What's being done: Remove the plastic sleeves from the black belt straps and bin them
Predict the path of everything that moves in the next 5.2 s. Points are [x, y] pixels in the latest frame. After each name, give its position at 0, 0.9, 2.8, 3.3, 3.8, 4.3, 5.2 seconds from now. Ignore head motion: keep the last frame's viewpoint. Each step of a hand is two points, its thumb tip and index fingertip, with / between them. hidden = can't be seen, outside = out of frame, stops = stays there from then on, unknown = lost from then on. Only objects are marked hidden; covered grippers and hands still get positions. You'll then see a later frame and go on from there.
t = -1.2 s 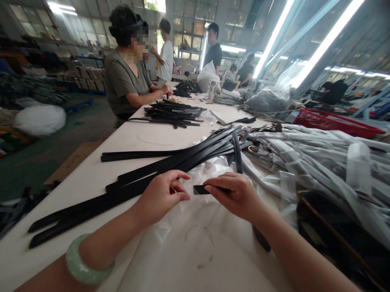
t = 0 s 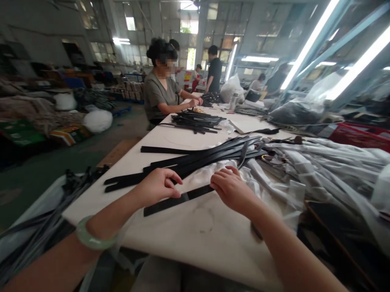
black belt strap: [204, 191] [179, 206] hidden hidden hidden hidden hidden
clear plastic sleeve: [165, 204] [125, 239] hidden hidden hidden hidden hidden
clear plastic sleeve: hidden hidden hidden [204, 178] [187, 206] [163, 246] [133, 230]
left hand: [181, 195]/[182, 186] [172, 210]/[172, 200] [14, 204]/[2, 213] [188, 186]/[194, 164] [166, 214]/[163, 222] [150, 262]/[145, 288] [160, 190]/[159, 179]
right hand: [210, 183]/[214, 190] [206, 196]/[212, 199] [207, 193]/[203, 182] [208, 179]/[206, 184] [203, 197]/[205, 203] [184, 230]/[182, 231] [175, 188]/[172, 181]

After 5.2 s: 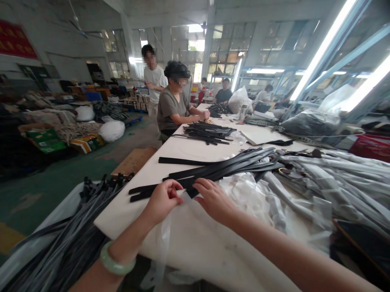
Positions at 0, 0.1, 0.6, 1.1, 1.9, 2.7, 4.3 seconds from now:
black belt strap: [229, 169] [226, 169] [229, 170] [229, 174] [248, 178] [244, 175] [200, 198]
clear plastic sleeve: [163, 239] [159, 222] [167, 207] [169, 215] [167, 220] [167, 220] hidden
left hand: [186, 201]/[184, 190] [187, 190]/[185, 181] [183, 178]/[185, 172] [191, 193]/[192, 177] [190, 183]/[193, 179] [189, 187]/[194, 177] unknown
right hand: [197, 200]/[194, 192] [196, 193]/[192, 186] [204, 182]/[201, 184] [197, 185]/[196, 187] [206, 181]/[208, 186] [203, 183]/[206, 188] [194, 201]/[198, 202]

